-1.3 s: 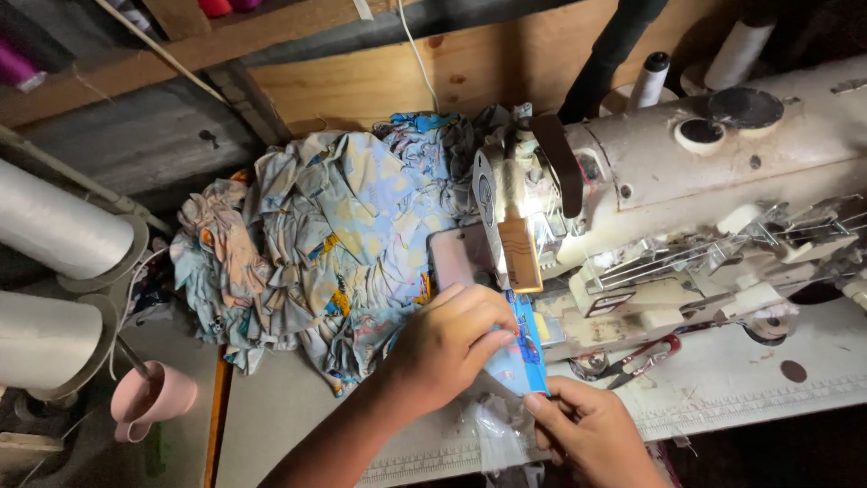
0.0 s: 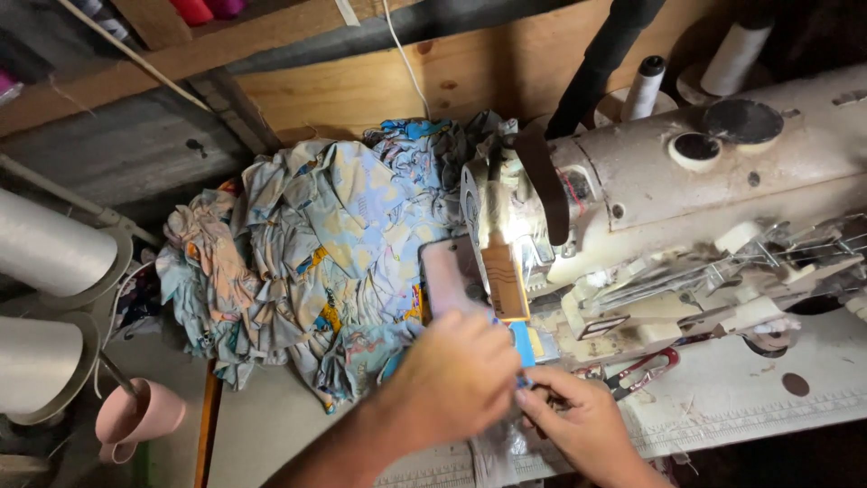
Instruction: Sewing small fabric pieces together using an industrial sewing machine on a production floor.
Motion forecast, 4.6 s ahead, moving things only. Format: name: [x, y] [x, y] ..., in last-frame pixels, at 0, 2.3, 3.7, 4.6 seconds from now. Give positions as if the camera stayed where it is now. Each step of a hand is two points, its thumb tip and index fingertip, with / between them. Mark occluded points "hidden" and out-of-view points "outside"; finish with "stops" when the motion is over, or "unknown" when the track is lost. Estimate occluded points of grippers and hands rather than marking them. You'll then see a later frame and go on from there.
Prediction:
light blue floral fabric piece with bright blue trim: [520, 350] [402, 316] [395, 375] [405, 404]
red-handled thread snips: [642, 373] [642, 373] hidden [512, 443]
left hand: [513, 378]/[499, 381] [461, 272]/[458, 264] [442, 396]/[444, 404] [480, 444]/[474, 443]
right hand: [522, 398]/[517, 384] outside [479, 405]/[480, 367] [510, 452]/[519, 419]

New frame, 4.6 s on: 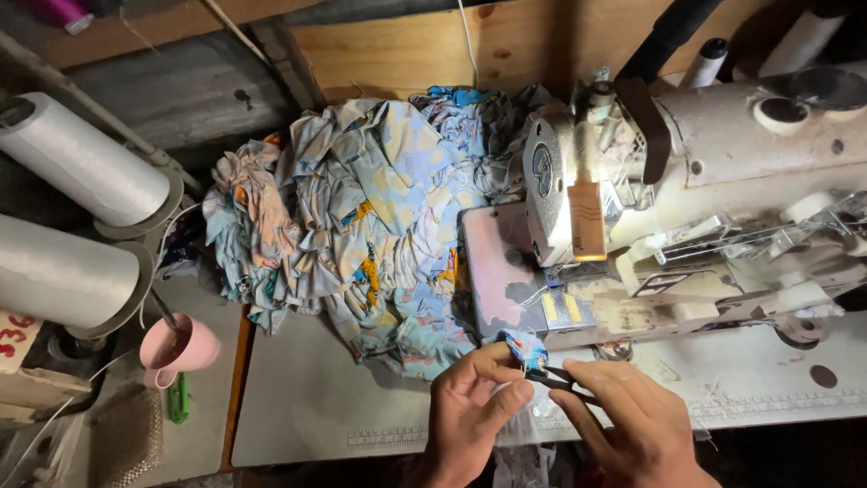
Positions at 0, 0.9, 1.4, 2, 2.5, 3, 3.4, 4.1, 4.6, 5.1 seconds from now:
light blue floral fabric piece with bright blue trim: [454, 343] [449, 344] [440, 347] [445, 353] [447, 355] [454, 366] [447, 364] [448, 366] [447, 366] [432, 341]
red-handled thread snips: [561, 382] [570, 390] [525, 390] [530, 385] [533, 385] [584, 393] [599, 398] [587, 419] [574, 419] [688, 375]
left hand: [526, 383]/[518, 384] [488, 374]/[483, 378] [488, 382]/[473, 370] [515, 396]/[495, 381] [521, 403]/[501, 386] [517, 400]/[529, 381] [545, 407]/[545, 391] [531, 392]/[529, 410] [533, 397]/[534, 414] [407, 313]/[418, 306]
right hand: [555, 394]/[568, 363] [553, 395]/[558, 366] [526, 403]/[526, 388] [534, 398]/[543, 397] [538, 398]/[544, 392] [557, 399]/[557, 397] [575, 396]/[566, 420] [570, 432]/[576, 409] [564, 434]/[573, 415] [665, 390]/[671, 357]

